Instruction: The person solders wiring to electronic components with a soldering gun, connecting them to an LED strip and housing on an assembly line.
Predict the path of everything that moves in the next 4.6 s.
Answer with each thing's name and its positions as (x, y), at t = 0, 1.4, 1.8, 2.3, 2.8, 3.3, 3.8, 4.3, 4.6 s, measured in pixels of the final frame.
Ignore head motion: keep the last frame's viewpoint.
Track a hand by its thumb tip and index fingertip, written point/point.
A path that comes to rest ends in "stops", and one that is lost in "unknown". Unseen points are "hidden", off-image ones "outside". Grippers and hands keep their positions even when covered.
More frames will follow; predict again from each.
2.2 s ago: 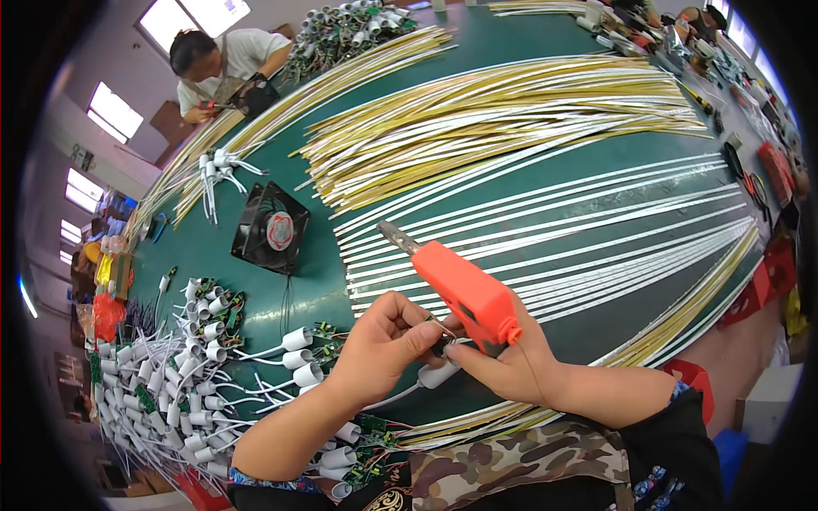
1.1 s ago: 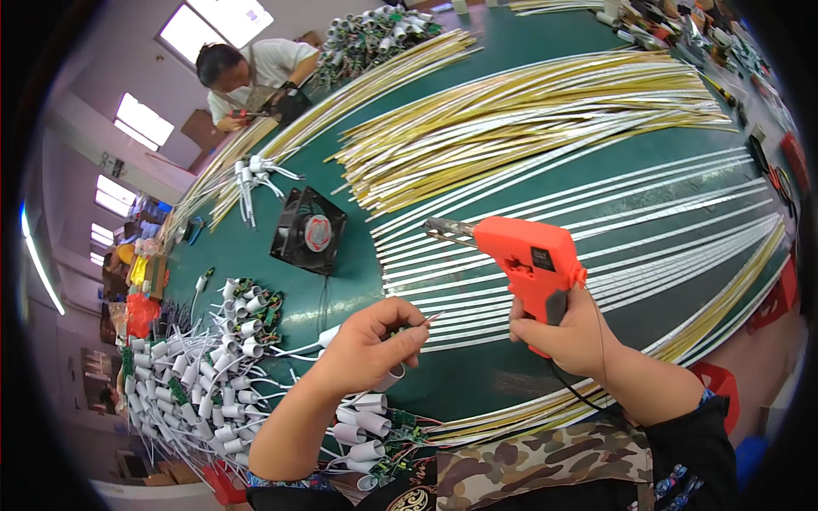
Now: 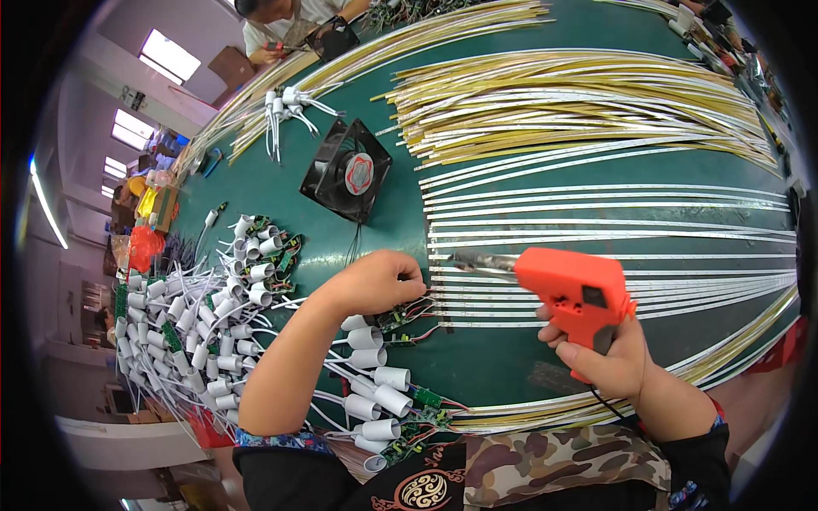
orange soldering gun: (573, 289) (528, 323) (529, 319) (521, 318) (523, 322) (538, 314) stops
right hand: (565, 347)/(555, 303) (532, 372)/(525, 321) (534, 371)/(527, 317) (527, 370)/(521, 318) (528, 371)/(522, 322) (534, 366)/(534, 317) stops

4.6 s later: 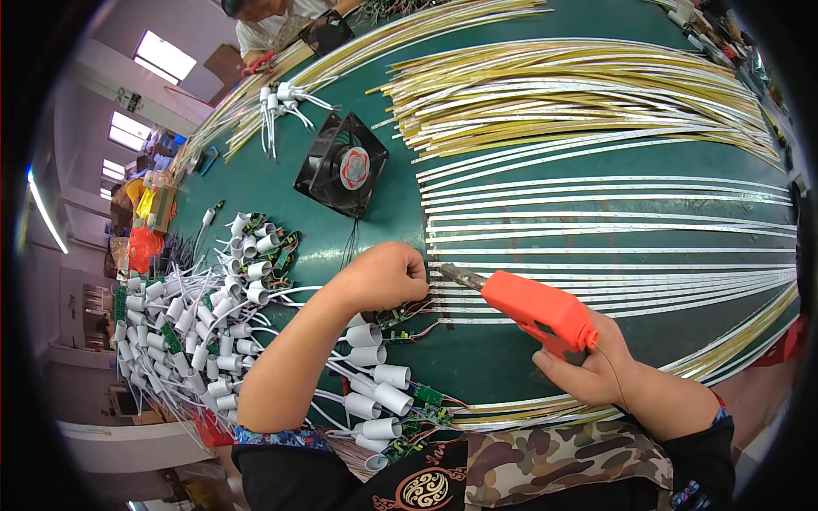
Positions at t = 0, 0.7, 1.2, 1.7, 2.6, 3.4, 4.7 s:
orange soldering gun: (538, 308) (525, 320) (543, 306) (566, 295) (574, 280) (561, 262) (606, 240)
white housing with wired circuit board: hidden hidden hidden hidden hidden (510, 323) (451, 339)
left hand: (419, 289)/(414, 288) (420, 290)/(414, 289) (420, 292)/(412, 289) (424, 289)/(416, 282) (194, 233)/(191, 226) (528, 319)/(515, 294) (491, 318)/(482, 319)
right hand: (538, 363)/(536, 310) (533, 369)/(525, 316) (540, 360)/(539, 313) (562, 354)/(553, 310) (564, 344)/(560, 308) (528, 346)/(553, 261) (582, 318)/(588, 297)

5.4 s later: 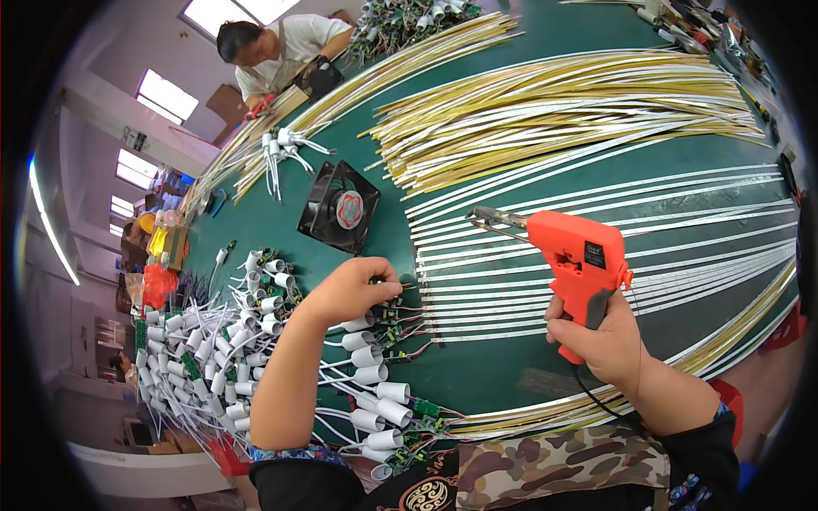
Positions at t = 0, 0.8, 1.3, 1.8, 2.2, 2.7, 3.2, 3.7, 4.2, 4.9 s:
orange soldering gun: (576, 253) (521, 304) (510, 317) (505, 320) (502, 326) (515, 313) (522, 310) (525, 308) (526, 305) (508, 315)
left hand: (400, 287)/(392, 291) (419, 301)/(409, 299) (419, 301)/(410, 298) (418, 304)/(410, 300) (418, 303)/(409, 299) (418, 305)/(407, 303) (415, 305)/(406, 302) (409, 305)/(416, 296) (411, 298)/(407, 298) (411, 301)/(406, 298)
right hand: (557, 321)/(559, 309) (523, 358)/(517, 327) (514, 366)/(510, 336) (511, 367)/(502, 324) (511, 372)/(500, 326) (519, 367)/(510, 327) (523, 367)/(518, 324) (526, 365)/(520, 322) (527, 361)/(521, 322) (515, 365)/(506, 323)

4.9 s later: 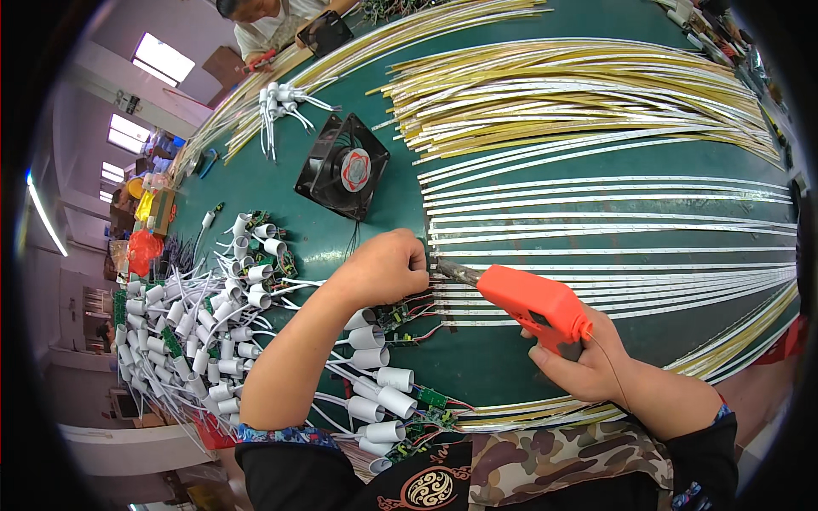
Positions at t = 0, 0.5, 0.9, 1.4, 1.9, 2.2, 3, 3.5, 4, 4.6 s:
orange soldering gun: (532, 303) (525, 307) (533, 302) (523, 308) (534, 303) (542, 301) (550, 298) (554, 293) (542, 299) (534, 304)
right hand: (535, 358)/(530, 311) (530, 359)/(523, 308) (534, 359)/(530, 313) (530, 359)/(522, 307) (535, 358)/(532, 311) (540, 357)/(538, 308) (545, 359)/(544, 306) (549, 354)/(547, 306) (542, 359)/(539, 306) (536, 357)/(532, 308)

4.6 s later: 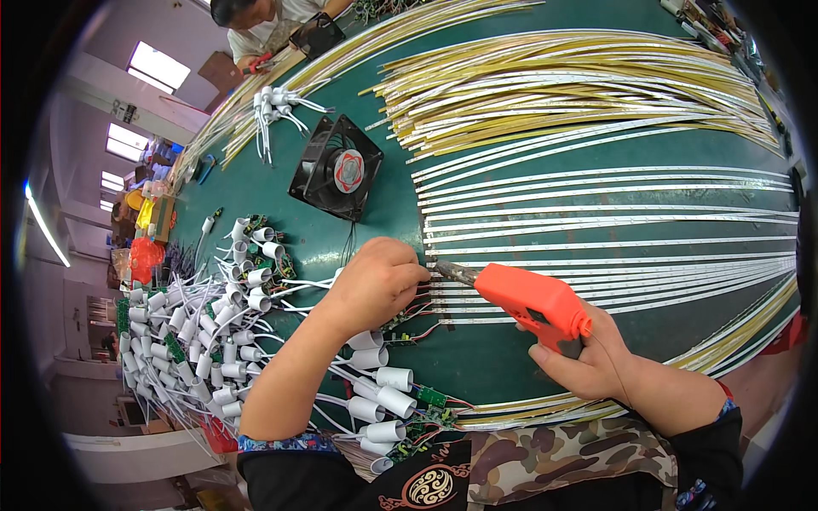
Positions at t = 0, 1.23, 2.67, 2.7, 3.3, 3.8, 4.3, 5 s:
orange soldering gun: (532, 300) (526, 305) (544, 295) (545, 294) (553, 290) (558, 287) (584, 274) (575, 277)
left hand: (410, 286)/(423, 277) (414, 285)/(424, 277) (415, 282)/(425, 276) (415, 282)/(425, 276) (410, 284)/(420, 277) (389, 301)/(386, 261) (346, 274)/(337, 253) (212, 274)/(195, 268)
right hand: (535, 355)/(529, 305) (533, 358)/(527, 311) (541, 356)/(540, 312) (542, 355)/(541, 311) (547, 354)/(551, 298) (553, 355)/(547, 306) (576, 333)/(567, 288) (569, 342)/(561, 284)

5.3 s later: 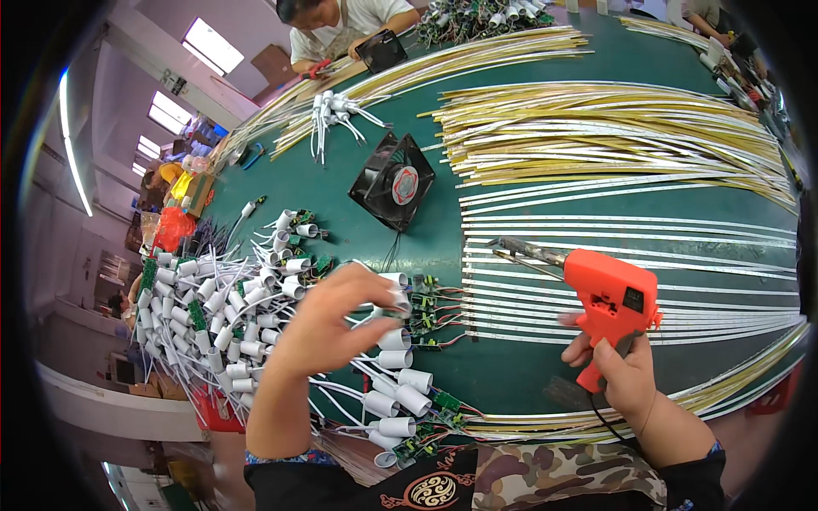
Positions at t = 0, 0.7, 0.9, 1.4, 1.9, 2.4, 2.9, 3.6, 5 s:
orange soldering gun: (610, 291) (582, 281) (579, 283) (580, 282) (607, 265) (605, 283) (635, 274) (619, 279) (550, 316)
white housing with wired circuit board: (394, 304) (540, 334) (547, 339) (541, 337) (514, 347) (543, 366) (374, 246) (427, 293) hidden
left hand: (393, 319)/(392, 304) (540, 328)/(537, 321) (543, 339)/(545, 330) (557, 346)/(555, 324) (530, 359)/(532, 343) (565, 354)/(560, 352) (392, 253)/(383, 244) (444, 300)/(436, 301) (452, 282)/(442, 286)
right hand: (595, 348)/(587, 309) (553, 352)/(582, 280) (561, 348)/(585, 276) (564, 351)/(591, 272) (582, 346)/(590, 296) (574, 353)/(601, 285) (595, 347)/(604, 334) (586, 351)/(590, 308) (539, 359)/(546, 303)

